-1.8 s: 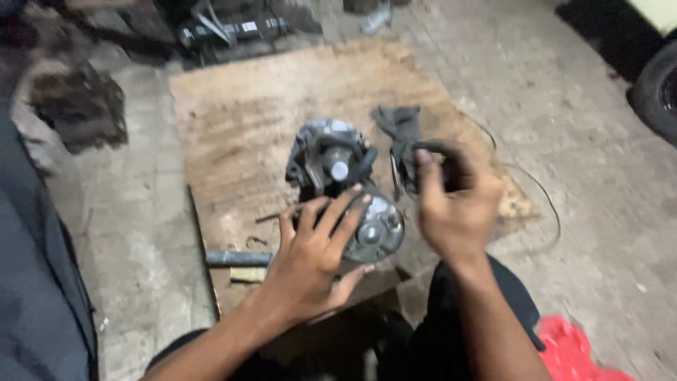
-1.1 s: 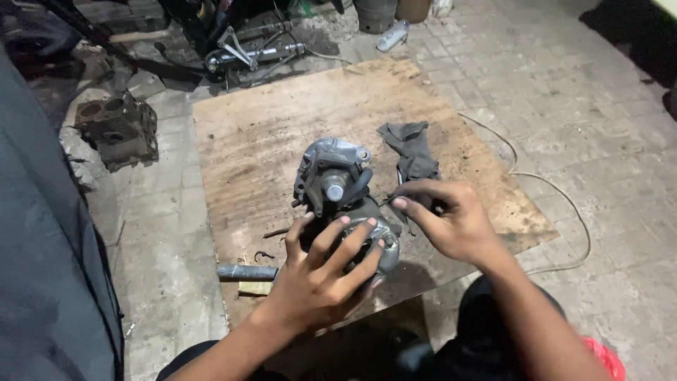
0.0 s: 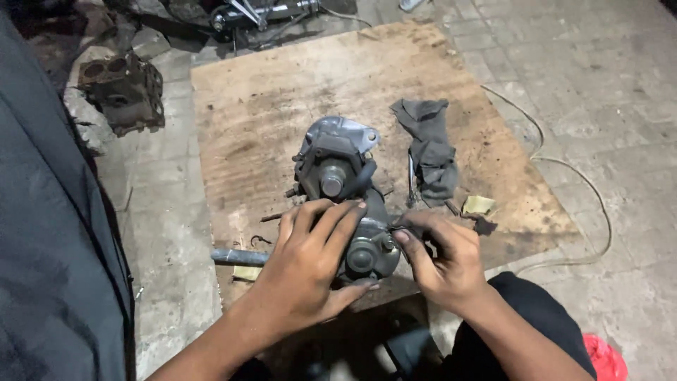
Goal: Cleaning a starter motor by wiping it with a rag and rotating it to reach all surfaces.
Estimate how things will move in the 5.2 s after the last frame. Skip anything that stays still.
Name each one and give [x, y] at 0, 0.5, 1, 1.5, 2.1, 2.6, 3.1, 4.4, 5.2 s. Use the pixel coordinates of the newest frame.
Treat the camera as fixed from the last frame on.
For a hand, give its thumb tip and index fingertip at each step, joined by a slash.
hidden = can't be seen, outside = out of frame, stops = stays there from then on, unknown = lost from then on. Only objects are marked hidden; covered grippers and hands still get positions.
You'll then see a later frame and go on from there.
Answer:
gray metal starter motor: [345, 203] [345, 201] [346, 202] [343, 204] [340, 205] [340, 199] [343, 196] [330, 198] [334, 203]
small folded sandpaper strip: [398, 226] [389, 203] [401, 231] [391, 223] [396, 230] [392, 230] [383, 235] [384, 244] [381, 255]
left hand: [371, 287]/[361, 207] [376, 285]/[358, 207] [375, 289]/[356, 206] [378, 290]/[358, 207] [381, 241]/[382, 219] [374, 241]/[370, 230] [369, 250]/[358, 241] [356, 263]/[346, 247] [367, 274]/[364, 254]
right hand: [398, 232]/[401, 218] [391, 211]/[387, 202] [399, 238]/[400, 224] [387, 225]/[382, 218] [405, 230]/[402, 208] [410, 239]/[416, 222] [405, 231]/[402, 228] [411, 244]/[420, 223] [395, 264]/[388, 258]

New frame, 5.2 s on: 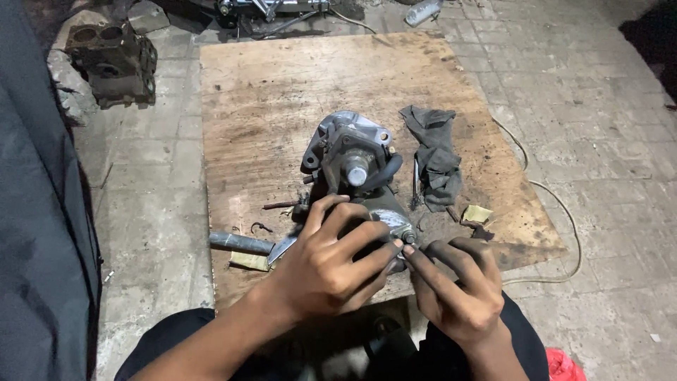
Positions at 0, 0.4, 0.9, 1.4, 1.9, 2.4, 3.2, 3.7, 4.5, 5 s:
small folded sandpaper strip: [405, 250] [407, 252] [440, 244] [430, 264] [419, 257] [417, 252] [415, 253] [412, 252] [413, 250] [397, 291]
left hand: [392, 267]/[391, 246] [378, 255]/[372, 219] [379, 257]/[374, 219] [377, 258]/[374, 220] [373, 262]/[374, 220] [374, 262]/[374, 218] [374, 262]/[373, 220] [374, 262]/[374, 218] [382, 260]/[379, 218] [395, 297]/[386, 283]
right hand: [416, 260]/[409, 254] [426, 256]/[411, 253] [436, 244]/[440, 240] [433, 270]/[444, 266] [417, 264]/[429, 260] [421, 254]/[428, 259] [423, 258]/[432, 267] [420, 257]/[427, 268] [422, 251]/[427, 259] [393, 312]/[409, 282]

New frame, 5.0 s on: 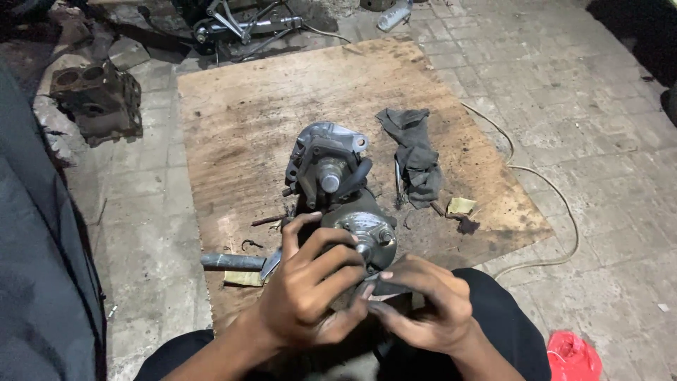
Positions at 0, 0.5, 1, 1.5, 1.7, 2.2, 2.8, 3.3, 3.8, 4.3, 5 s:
small folded sandpaper strip: [379, 287] [383, 289] [406, 234] stops
dark sandpaper piece: hidden hidden hidden hidden hidden [361, 302] [392, 295] [414, 275] [388, 247] [390, 244] [381, 246]
left hand: [370, 291]/[362, 279] [362, 304]/[355, 285] [303, 224]/[297, 219] [308, 277]/[302, 271] [337, 290]/[334, 281] [367, 293]/[380, 271] [383, 289]/[382, 278] [391, 330]/[394, 315] [359, 283]/[358, 265] [375, 260]/[374, 244] [357, 250]/[362, 237]
right hand: [375, 307]/[387, 276] [404, 286]/[403, 277] [421, 235]/[429, 222] [359, 278]/[375, 278] [369, 272]/[367, 266] [366, 296]/[362, 287] [388, 295]/[388, 289] [417, 283]/[416, 275] [402, 260]/[388, 246] [402, 256]/[396, 246] [397, 256]/[382, 248]

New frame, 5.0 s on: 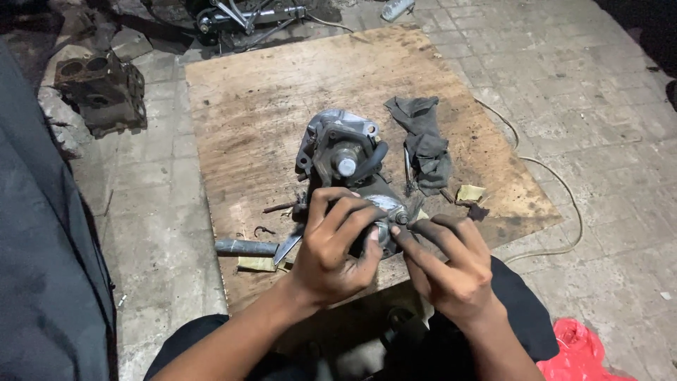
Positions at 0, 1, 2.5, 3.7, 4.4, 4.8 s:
dark sandpaper piece: [397, 229] [399, 231] [443, 219] [409, 263] [417, 270] [419, 272]
left hand: [373, 233]/[379, 219] [378, 242]/[382, 218] [379, 248]/[381, 216] [407, 283]/[393, 262] [409, 279]/[409, 264] [407, 283]/[415, 265]
right hand: [412, 238]/[398, 230] [420, 236]/[402, 231] [456, 224]/[446, 220] [412, 268]/[413, 256] [419, 274]/[424, 261] [422, 276]/[420, 268]

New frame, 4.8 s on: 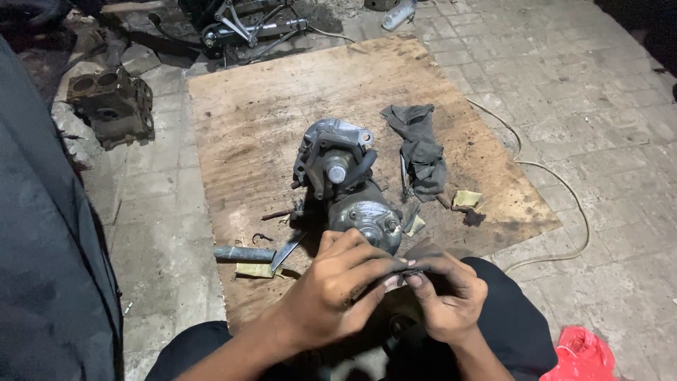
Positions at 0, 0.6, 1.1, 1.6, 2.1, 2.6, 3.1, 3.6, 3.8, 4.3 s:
dark sandpaper piece: [407, 272] [406, 277] [363, 227] [369, 224] [366, 219] [370, 211] [373, 207] [379, 214] [375, 200] [376, 194]
left hand: [394, 282]/[401, 264] [401, 286]/[389, 266] [386, 234]/[380, 222] [387, 229]/[383, 220] [384, 226]/[379, 210] [383, 217]/[379, 206] [376, 225]/[377, 213] [378, 227]/[376, 212] [375, 214]/[373, 202] [376, 207]/[374, 195]
right hand: [411, 276]/[410, 269] [403, 281]/[404, 274] [417, 243]/[416, 227] [388, 262]/[401, 218] [388, 262]/[401, 220] [388, 230]/[390, 204] [393, 230]/[394, 201] [409, 234]/[390, 202] stops

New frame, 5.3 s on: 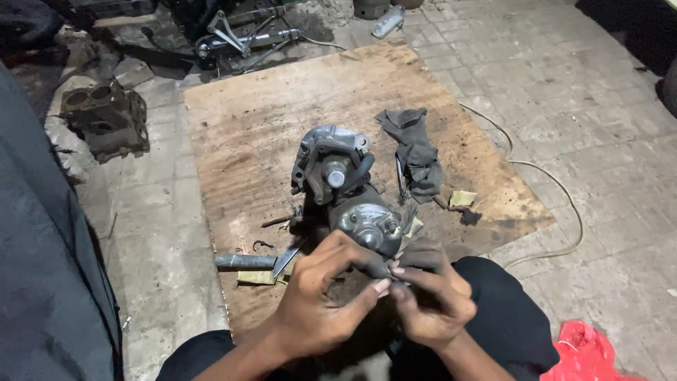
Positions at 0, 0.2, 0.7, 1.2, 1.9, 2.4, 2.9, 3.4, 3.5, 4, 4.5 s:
dark sandpaper piece: [391, 277] [388, 279] [385, 271] [382, 264] [379, 266] [374, 271] [388, 278] [431, 227] [419, 228] [388, 236] [406, 224]
left hand: [389, 283]/[383, 270] [379, 287]/[369, 262] [372, 278]/[373, 265] [371, 263]/[373, 251] [368, 272]/[370, 260] [367, 272]/[367, 260] [377, 280]/[376, 265] [363, 259]/[355, 229] [362, 258]/[349, 211] [369, 267]/[353, 200] [366, 264]/[352, 199]
right hand: [396, 285]/[398, 271] [401, 285]/[404, 276] [388, 283]/[397, 259] [388, 274]/[393, 259] [391, 268]/[401, 261] [385, 281]/[384, 269] [392, 287]/[403, 267] [439, 229]/[434, 230] [433, 231]/[419, 233] [403, 245]/[389, 237] [413, 230]/[406, 227]

